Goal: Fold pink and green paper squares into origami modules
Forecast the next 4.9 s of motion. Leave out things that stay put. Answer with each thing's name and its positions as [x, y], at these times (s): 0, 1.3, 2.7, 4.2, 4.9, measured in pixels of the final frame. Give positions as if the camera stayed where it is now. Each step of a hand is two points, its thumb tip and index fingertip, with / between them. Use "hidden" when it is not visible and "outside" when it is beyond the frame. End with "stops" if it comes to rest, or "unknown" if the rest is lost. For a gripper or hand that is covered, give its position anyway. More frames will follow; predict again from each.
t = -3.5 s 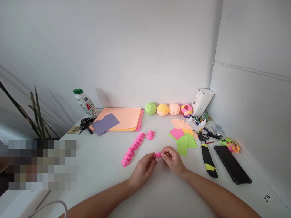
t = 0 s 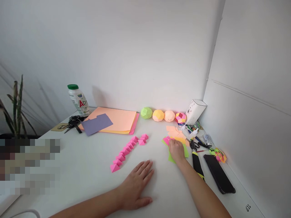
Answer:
pink paper square: [167, 140] [149, 171] stops
left hand: [151, 202]/[157, 171] [153, 175]/[152, 176] [152, 172]/[150, 176] stops
right hand: [172, 142]/[170, 144] [154, 172]/[156, 176] [153, 169]/[153, 175] [154, 168]/[154, 176] [153, 170]/[154, 175]

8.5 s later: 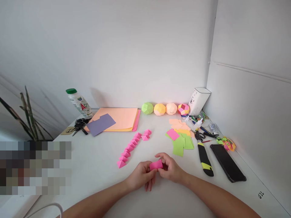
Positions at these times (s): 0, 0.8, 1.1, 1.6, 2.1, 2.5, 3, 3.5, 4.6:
left hand: [160, 169]/[155, 173] [159, 170]/[155, 174] [157, 170]/[152, 172] [153, 157]/[153, 164] [154, 161]/[153, 164] [154, 168]/[156, 163] [155, 159]/[155, 163] [156, 161]/[155, 167] [159, 167]/[156, 169]
right hand: [158, 172]/[155, 158] [158, 172]/[155, 158] [160, 167]/[159, 157] [159, 166]/[156, 160] [159, 166]/[156, 161] [160, 168]/[154, 162] [157, 173]/[155, 166] [157, 167]/[157, 171] [158, 165]/[160, 170]

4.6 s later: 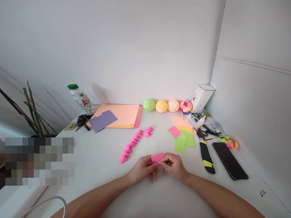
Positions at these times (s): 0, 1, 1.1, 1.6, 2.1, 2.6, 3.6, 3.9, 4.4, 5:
left hand: [160, 163]/[158, 166] [159, 161]/[158, 165] [159, 161]/[158, 165] [158, 160]/[157, 164] [160, 164]/[157, 169] [158, 166]/[157, 169] [159, 164]/[155, 168] [157, 161]/[153, 162] [155, 158]/[148, 159] [157, 160]/[156, 170]
right hand: [159, 162]/[162, 166] [160, 160]/[161, 153] [160, 160]/[160, 153] [160, 159]/[158, 163] [159, 162]/[158, 165] [160, 167]/[160, 169] [160, 163]/[160, 165] [161, 161]/[159, 163] [164, 163]/[163, 157] [160, 160]/[162, 163]

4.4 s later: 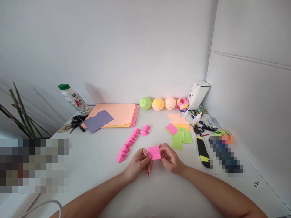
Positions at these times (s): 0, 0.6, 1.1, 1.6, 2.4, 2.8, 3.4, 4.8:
pink paper square: [155, 153] [158, 158] [157, 161] [156, 162] [155, 160] [155, 162] [155, 162] [157, 165]
left hand: [152, 156]/[146, 157] [154, 158]/[154, 167] [154, 157]/[152, 162] [155, 162]/[151, 163] [153, 162]/[157, 155] [153, 162]/[157, 156] [153, 163]/[158, 155] [154, 162]/[160, 163]
right hand: [162, 160]/[160, 154] [157, 157]/[160, 160] [157, 159]/[161, 161] [157, 161]/[162, 165] [157, 159]/[159, 163] [157, 162]/[161, 165] [157, 162]/[158, 165] [157, 161]/[157, 162]

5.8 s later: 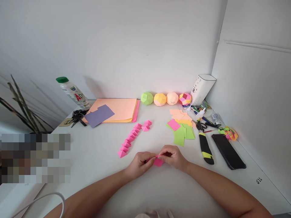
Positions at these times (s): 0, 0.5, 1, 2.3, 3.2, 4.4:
left hand: [156, 158]/[159, 163] [156, 158]/[157, 161] [158, 157]/[159, 154] [157, 155]/[155, 158] [153, 151]/[150, 156] [157, 155]/[155, 158]
right hand: [158, 157]/[159, 158] [159, 156]/[160, 159] [158, 157]/[155, 152] [159, 156]/[156, 158] stops

